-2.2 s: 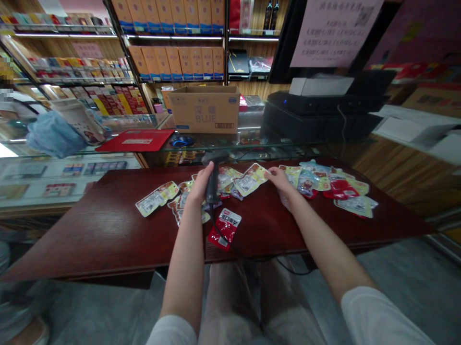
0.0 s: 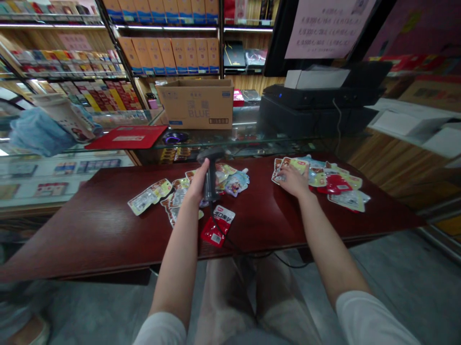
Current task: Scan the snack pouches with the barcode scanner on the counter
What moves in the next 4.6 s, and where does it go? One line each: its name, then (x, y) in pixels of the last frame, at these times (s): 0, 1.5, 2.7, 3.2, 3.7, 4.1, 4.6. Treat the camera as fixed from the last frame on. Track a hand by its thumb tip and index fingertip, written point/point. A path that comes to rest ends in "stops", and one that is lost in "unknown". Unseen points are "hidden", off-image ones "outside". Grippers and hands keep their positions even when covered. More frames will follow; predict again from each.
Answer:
black barcode scanner: (210, 175) (241, 189) (200, 176) (195, 176) (233, 183) (252, 198) (240, 188)
light blue spouted pouch: (237, 182) (279, 172) (287, 171) (287, 171) hidden hidden hidden
yellow snack pouch: (224, 173) (224, 173) (224, 173) (222, 172) (286, 172) stops
left hand: (208, 157)/(221, 169) (248, 177)/(252, 191) (200, 159)/(209, 170) (196, 157)/(202, 169) (241, 171)/(244, 182) (263, 189)/(261, 199) (249, 176)/(251, 186)
right hand: (277, 178)/(275, 176) (280, 165)/(284, 161) (256, 174)/(255, 169) (232, 174)/(239, 165) (291, 168)/(298, 161) (286, 170)/(290, 162) (290, 169)/(299, 158)

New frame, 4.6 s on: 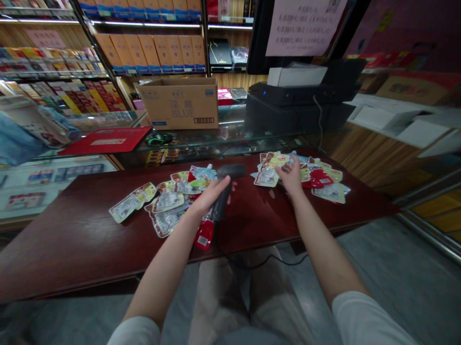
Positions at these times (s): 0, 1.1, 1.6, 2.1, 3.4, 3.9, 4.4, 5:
black barcode scanner: (224, 188) hidden (179, 198) hidden (225, 212) (203, 196) (188, 194) (187, 196)
yellow snack pouch: (270, 170) (270, 182) (280, 182) stops
red snack pouch: (205, 233) (205, 233) (220, 212) (243, 194) (256, 178) (274, 168) (312, 203) (312, 203)
light blue and green spouted pouch: (203, 176) (203, 176) (203, 176) (203, 176) (203, 176) (203, 176) (203, 176) (247, 157)
right hand: (275, 166)/(284, 154) (253, 180)/(250, 171) (222, 208)/(222, 203) (240, 193)/(240, 181) (250, 171)/(252, 163) (268, 165)/(271, 160) (231, 174)/(235, 166) (244, 164)/(248, 154)

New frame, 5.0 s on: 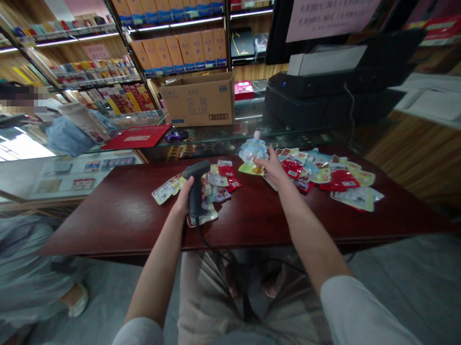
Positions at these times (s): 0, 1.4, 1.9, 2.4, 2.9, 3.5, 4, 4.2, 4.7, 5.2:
black barcode scanner: (195, 189) (195, 187) (197, 187) (198, 187) (198, 188) (205, 190) (207, 191) (208, 191) (208, 180) (203, 171)
light blue and green spouted pouch: (254, 153) (254, 165) (262, 162) stops
red snack pouch: (225, 169) (225, 169) (225, 169) (228, 168) (233, 165) (234, 155) (233, 157) (233, 157) (253, 149) (275, 161)
left hand: (193, 176)/(204, 183) (190, 175)/(203, 182) (192, 176)/(205, 183) (193, 176)/(206, 180) (195, 177)/(206, 183) (204, 180)/(216, 186) (207, 180)/(216, 189) (207, 180)/(217, 190) (208, 168)/(216, 177) (201, 155)/(211, 167)
right hand: (254, 161)/(260, 151) (258, 168)/(256, 161) (235, 169)/(239, 166) (229, 172)/(238, 166) (239, 168)/(244, 159) (232, 168)/(242, 161) unknown

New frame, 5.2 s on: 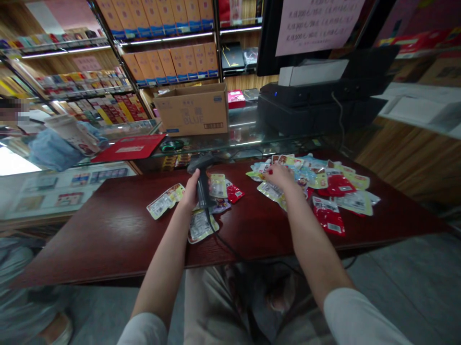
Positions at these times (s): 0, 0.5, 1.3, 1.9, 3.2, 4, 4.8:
black barcode scanner: (202, 182) (204, 185) (211, 187) (223, 199) (209, 188) (212, 189) (224, 199)
red snack pouch: (274, 169) (284, 169) (284, 169) hidden hidden hidden hidden
yellow snack pouch: (218, 186) (216, 185) (250, 170) (261, 161) (284, 166) stops
red snack pouch: (233, 193) (233, 193) (233, 193) (233, 193) (242, 184) (261, 164) (260, 164)
left hand: (199, 166)/(209, 177) (201, 169)/(209, 181) (211, 174)/(219, 183) (229, 188)/(232, 196) (209, 175)/(219, 184) (213, 177)/(221, 185) (231, 189)/(234, 197)
right hand: (269, 171)/(269, 170) (221, 193)/(221, 188) (249, 165)/(253, 160) (266, 153)/(265, 155) (241, 185)/(246, 178) (256, 166)/(256, 163) (266, 157)/(262, 159)

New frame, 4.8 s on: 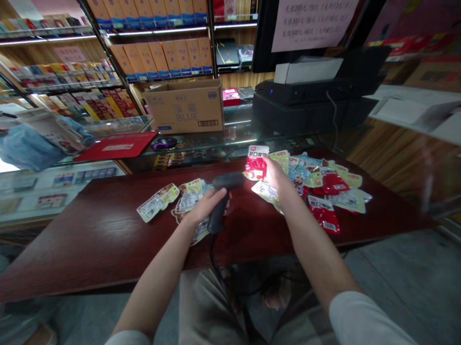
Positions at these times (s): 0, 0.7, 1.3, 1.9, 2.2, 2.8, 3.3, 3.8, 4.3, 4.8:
black barcode scanner: (220, 199) (193, 184) (185, 183) (178, 183) (182, 182) (211, 190) (214, 193) (202, 186) (189, 183) (163, 182)
red snack pouch: (256, 163) (273, 166) (275, 171) (275, 171) (275, 171) (275, 171) (275, 171) hidden hidden hidden
light blue spouted pouch: (215, 199) (215, 199) (215, 199) (216, 199) (216, 196) (240, 162) (237, 160) (265, 157) (277, 165) (276, 170)
left hand: (227, 189)/(230, 197) (192, 171)/(199, 182) unknown
right hand: (262, 155)/(258, 158) (277, 160)/(289, 153) (240, 173)/(237, 167) (221, 199)/(222, 183) (223, 205)/(226, 189) (238, 171)/(249, 156) (240, 169)/(245, 154) (266, 162)/(273, 146) (275, 165)/(274, 167) (194, 201)/(199, 193)

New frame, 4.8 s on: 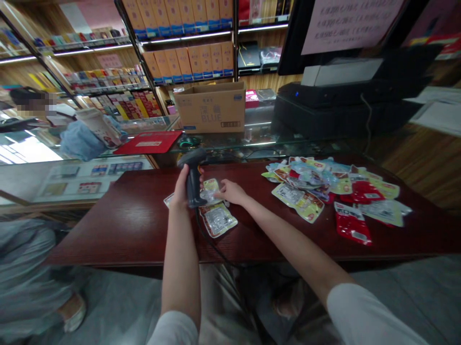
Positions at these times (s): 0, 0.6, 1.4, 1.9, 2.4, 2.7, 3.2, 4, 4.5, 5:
black barcode scanner: (192, 176) (222, 185) (246, 198) (233, 187) (209, 180) (192, 176) (203, 180) (244, 194) (253, 201) (241, 191)
yellow snack pouch: (210, 193) (268, 161) (270, 162) (313, 169) (330, 172) (334, 177) stops
yellow snack pouch: (218, 218) (218, 218) (218, 218) (218, 218) (218, 218) (218, 218) (228, 204) (298, 165) (295, 167) (291, 173)
left hand: (187, 162)/(203, 170) (223, 170)/(233, 182) (256, 187)/(256, 198) (233, 173)/(242, 182) (206, 163)/(217, 174) (186, 161)/(202, 170) (200, 163)/(212, 174) (249, 182)/(254, 192) (260, 189)/(265, 200) (242, 178)/(251, 188)
right hand: (215, 198)/(220, 190) (271, 170)/(271, 155) (273, 164)/(275, 153) (315, 164)/(333, 155) (314, 167)/(313, 165) (236, 186)/(237, 182) (225, 198)/(228, 185) (298, 156)/(306, 149) (293, 158)/(301, 152) (293, 165)/(301, 150)

